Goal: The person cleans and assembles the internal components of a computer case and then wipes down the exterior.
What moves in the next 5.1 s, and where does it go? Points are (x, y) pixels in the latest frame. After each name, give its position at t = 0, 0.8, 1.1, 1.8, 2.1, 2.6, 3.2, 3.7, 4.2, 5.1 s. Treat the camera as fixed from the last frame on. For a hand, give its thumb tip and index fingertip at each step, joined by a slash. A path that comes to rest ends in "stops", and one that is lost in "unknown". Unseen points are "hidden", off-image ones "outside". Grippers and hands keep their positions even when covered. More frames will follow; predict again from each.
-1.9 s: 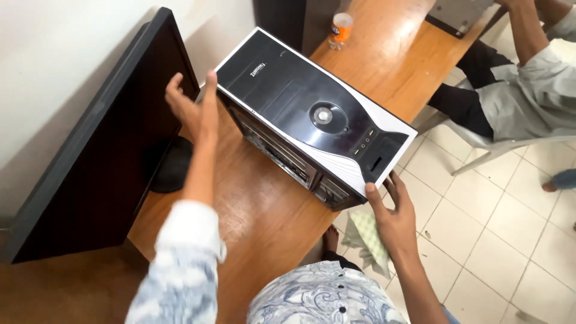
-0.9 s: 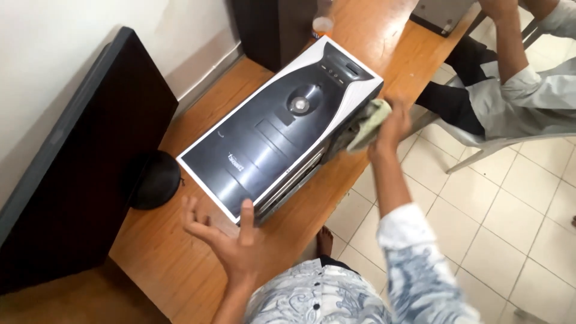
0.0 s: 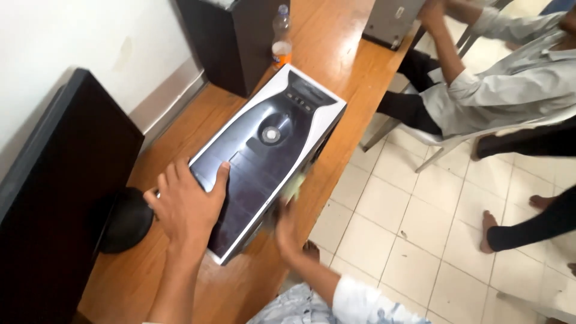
black and white computer case: (261, 162) (257, 163) (258, 161) (259, 160) (264, 152) (263, 149) (267, 142) (257, 129) (263, 128) (262, 133)
pale green cleaning cloth: (288, 193) (286, 190) (269, 215) (289, 190) (273, 210) (267, 212) (291, 178) (290, 157) (273, 139) (278, 174)
left hand: (226, 165)/(183, 164) (224, 166)/(182, 160) (225, 162)/(183, 160) (226, 162)/(184, 158) (231, 153)/(188, 151) (230, 149)/(189, 147) (236, 140)/(203, 151) (226, 131)/(197, 148) (225, 131)/(200, 141) (223, 137)/(195, 147)
right hand: (285, 200)/(284, 192) (295, 179)/(286, 177) (275, 202)/(272, 199) (295, 180)/(292, 180) (272, 203)/(279, 196) (271, 213)/(269, 211) (275, 172)/(287, 158) (279, 151)/(280, 141) (255, 173)/(250, 150) (284, 204)/(271, 190)

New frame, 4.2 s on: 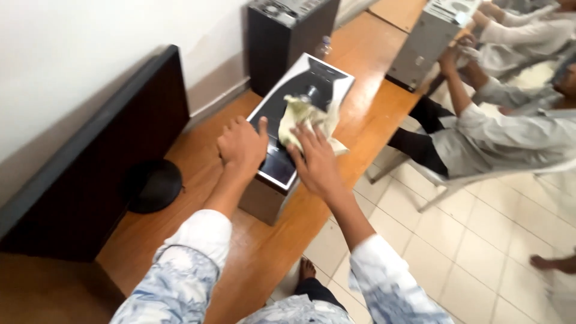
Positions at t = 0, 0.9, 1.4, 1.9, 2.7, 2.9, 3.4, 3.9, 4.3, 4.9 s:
pale green cleaning cloth: (308, 123) (307, 151) (300, 152) (299, 156) (300, 116) (304, 110) (316, 170) (306, 177) (305, 189) (310, 189)
right hand: (289, 148)/(288, 130) (308, 177)/(300, 163) (298, 180)/(298, 165) (301, 176)/(298, 165) (290, 146)/(292, 120) (294, 139)/(295, 114) (321, 165)/(308, 162) (322, 152)/(304, 149) (316, 154)/(300, 156) (309, 168)/(302, 173)

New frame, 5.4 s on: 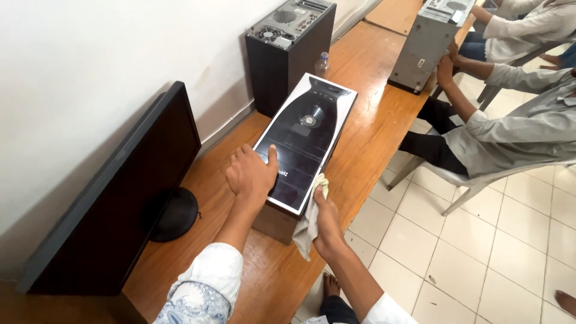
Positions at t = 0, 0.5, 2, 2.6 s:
pale green cleaning cloth: (310, 214) (311, 208) (337, 144) (315, 192)
left hand: (272, 148)/(248, 154) (272, 147)/(249, 154) (244, 151)/(238, 152) (243, 153)/(237, 153)
right hand: (322, 186)/(305, 191) (323, 184)/(306, 186) (337, 149)/(338, 144) (313, 188)/(310, 186)

